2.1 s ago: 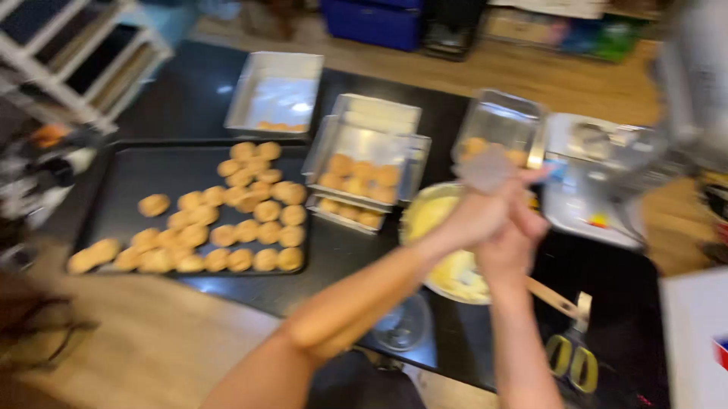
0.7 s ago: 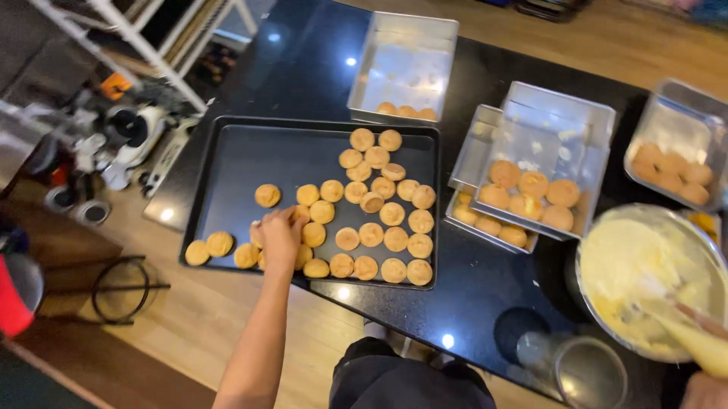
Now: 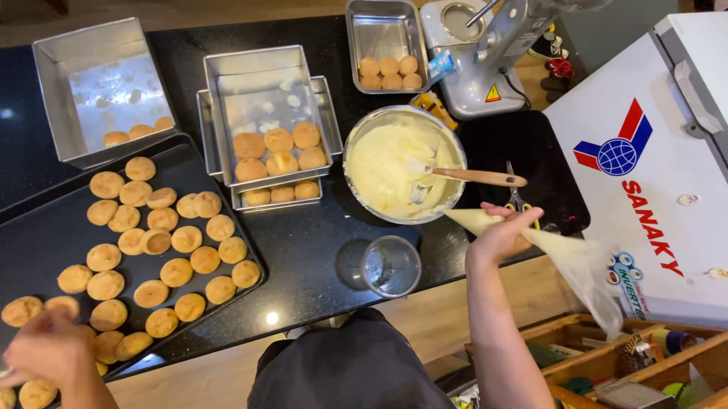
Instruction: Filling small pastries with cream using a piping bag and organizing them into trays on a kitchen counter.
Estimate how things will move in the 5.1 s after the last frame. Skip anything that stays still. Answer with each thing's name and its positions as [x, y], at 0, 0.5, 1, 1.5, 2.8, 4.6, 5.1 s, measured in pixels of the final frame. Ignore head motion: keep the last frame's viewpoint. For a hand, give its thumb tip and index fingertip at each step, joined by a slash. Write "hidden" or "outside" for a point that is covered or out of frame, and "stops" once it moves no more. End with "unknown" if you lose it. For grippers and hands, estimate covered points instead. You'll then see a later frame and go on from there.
clear plastic piping bag: [535, 237] [534, 193] [550, 176] [537, 153] [545, 166] hidden hidden
small round golden pastry: [61, 309] [350, 194] [389, 184] [398, 175] [422, 169] [102, 147] [90, 151]
left hand: [62, 312]/[65, 313] [346, 202]/[335, 178] [396, 205]/[373, 169] [409, 194]/[387, 156] [430, 183]/[414, 155] [105, 143]/[105, 140] [20, 259]/[34, 236]
right hand: [540, 212]/[493, 216] [551, 157]/[512, 197] [556, 141]/[517, 188] [525, 119]/[507, 166] [539, 135]/[518, 173] unknown

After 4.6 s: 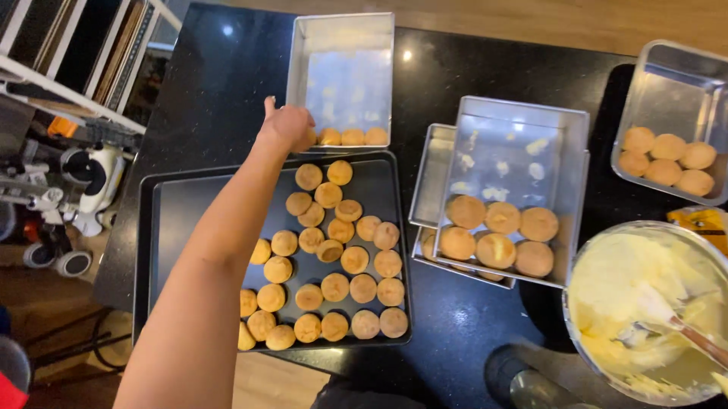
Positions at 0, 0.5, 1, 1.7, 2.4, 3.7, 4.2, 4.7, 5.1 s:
clear plastic piping bag: hidden hidden [655, 306] outside outside outside outside outside outside
small round golden pastry: [259, 251] [259, 251] [259, 251] [247, 258] [541, 378] outside outside stops
left hand: [310, 135]/[311, 129] [228, 252]/[242, 231] [233, 309]/[227, 294] [243, 259]/[249, 259] [530, 391]/[524, 352] outside/[705, 390] outside/[687, 380] outside/[684, 380] outside/[680, 379]

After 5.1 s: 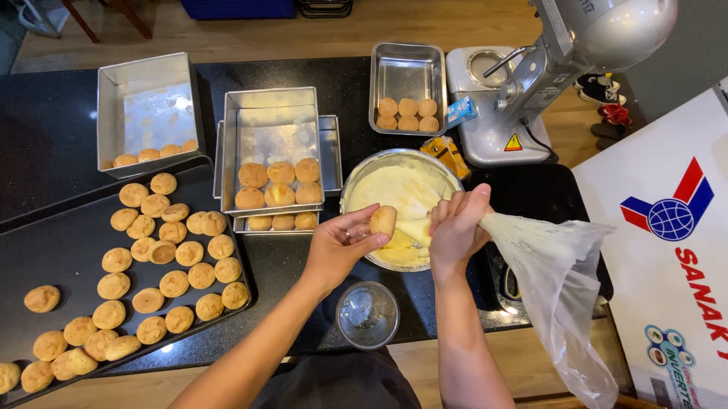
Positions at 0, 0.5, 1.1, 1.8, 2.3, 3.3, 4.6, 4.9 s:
clear plastic piping bag: [500, 226] [537, 249] [579, 296] [440, 258] [426, 306] [380, 320] stops
small round golden pastry: [382, 222] [404, 231] [419, 268] [132, 119] [155, 124] [191, 130] stops
white wet wipe: hidden hidden hidden hidden hidden hidden [485, 103] [519, 69]
yellow wipes packet: [445, 155] [445, 155] [445, 155] [445, 155] [445, 155] [445, 155] [461, 138] [474, 142]
left hand: [386, 244]/[375, 209] [407, 247]/[401, 216] [411, 286]/[424, 266] [149, 123]/[136, 118] [187, 122]/[193, 121] [144, 247]/[238, 196] [337, 156]/[405, 96] [365, 167]/[410, 101]
right hand: [487, 185]/[462, 226] [524, 214]/[493, 241] [571, 260]/[534, 280] [484, 259]/[474, 257] [471, 321]/[448, 323] [443, 308]/[458, 258] [511, 84]/[514, 90] [561, 66]/[558, 81]

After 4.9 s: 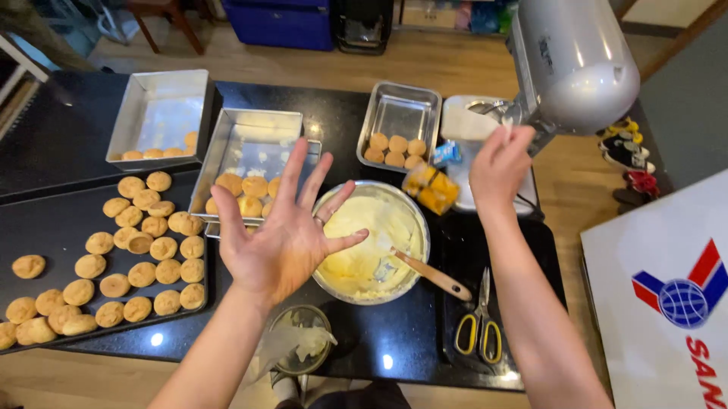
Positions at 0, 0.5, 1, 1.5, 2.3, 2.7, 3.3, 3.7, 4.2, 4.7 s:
white wet wipe: [466, 125] [347, 226] [343, 273] [421, 270] [342, 312] [343, 315] [355, 318] [385, 305] [423, 318] [344, 371]
left hand: [216, 193]/[304, 141] [213, 196]/[294, 139] [182, 235]/[292, 161] [74, 280]/[199, 171] [159, 271]/[282, 210] [149, 299]/[295, 231] [153, 310]/[304, 238] [199, 294]/[351, 240] [155, 282]/[253, 219] [86, 316]/[212, 239]
right hand: [504, 128]/[504, 141] [350, 240]/[346, 232] [344, 285]/[356, 278] [446, 236]/[447, 260] [332, 306]/[330, 271] [340, 328]/[358, 292] [363, 324]/[383, 304] [401, 316]/[419, 297] [446, 292]/[414, 312] [348, 356]/[331, 344]

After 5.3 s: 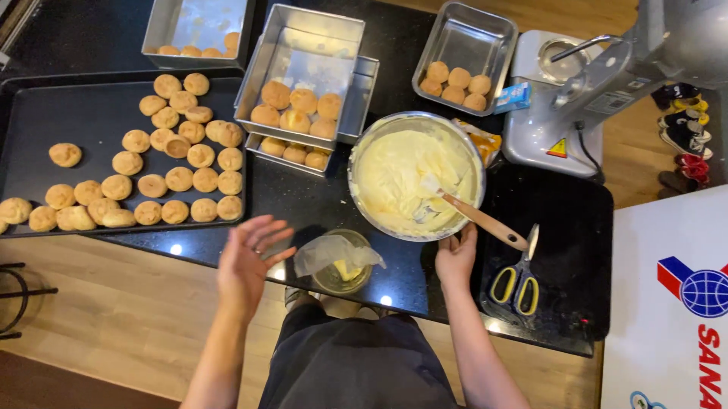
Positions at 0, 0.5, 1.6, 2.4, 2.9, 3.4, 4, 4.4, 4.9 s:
clear plastic piping bag: [337, 258] [318, 248] [290, 291] [321, 333] [336, 325] [305, 338] [341, 277] [343, 264] [326, 251]
wooden-handled spatula: [475, 215] [475, 215] [475, 215] [475, 215] [475, 215] [475, 215] [475, 215] [475, 215] [466, 195]
left hand: [234, 229]/[270, 217] [344, 258]/[339, 247] [324, 245]/[344, 220] [294, 267]/[301, 246] [291, 288]/[299, 272] [274, 255]/[280, 261] [310, 225]/[310, 231] [294, 239]/[302, 244] [355, 277]/[333, 246]
right hand: [439, 236]/[467, 216] [402, 278]/[406, 274] [339, 307]/[325, 279] [410, 294]/[416, 272] [440, 277]/[431, 273] [388, 337]/[380, 333] [391, 272]/[395, 268] [410, 288]/[411, 272] [465, 195]/[497, 212]

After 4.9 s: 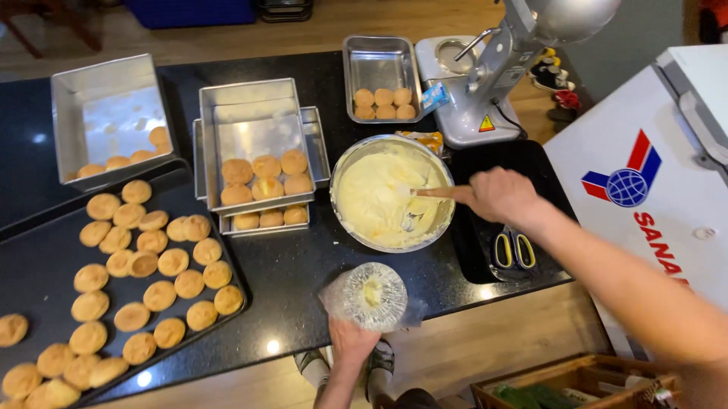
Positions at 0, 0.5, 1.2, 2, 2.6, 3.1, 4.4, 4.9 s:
clear plastic piping bag: [371, 297] [394, 291] [410, 287] [362, 270] [378, 310] [365, 302] [366, 276] [376, 299]
clear glass cup: [371, 299] [392, 288] [412, 286] [376, 279] [386, 328] [364, 311] [378, 286] [383, 309]
wooden-handled spatula: [450, 193] [427, 165] [446, 212] [467, 185] [399, 289] [452, 181] [473, 190] [424, 294]
left hand: [387, 308]/[355, 290] [412, 310]/[366, 261] [426, 310]/[367, 246] [388, 292]/[363, 265] [410, 337]/[381, 292] [393, 326]/[363, 271] [389, 294]/[368, 254] [403, 328]/[360, 285]
right hand: [451, 193]/[480, 196] [439, 163]/[453, 156] [459, 208]/[481, 216] [519, 183]/[545, 196] [439, 296]/[434, 299] [477, 175]/[510, 167] [527, 191]/[550, 207] [465, 291]/[476, 296]

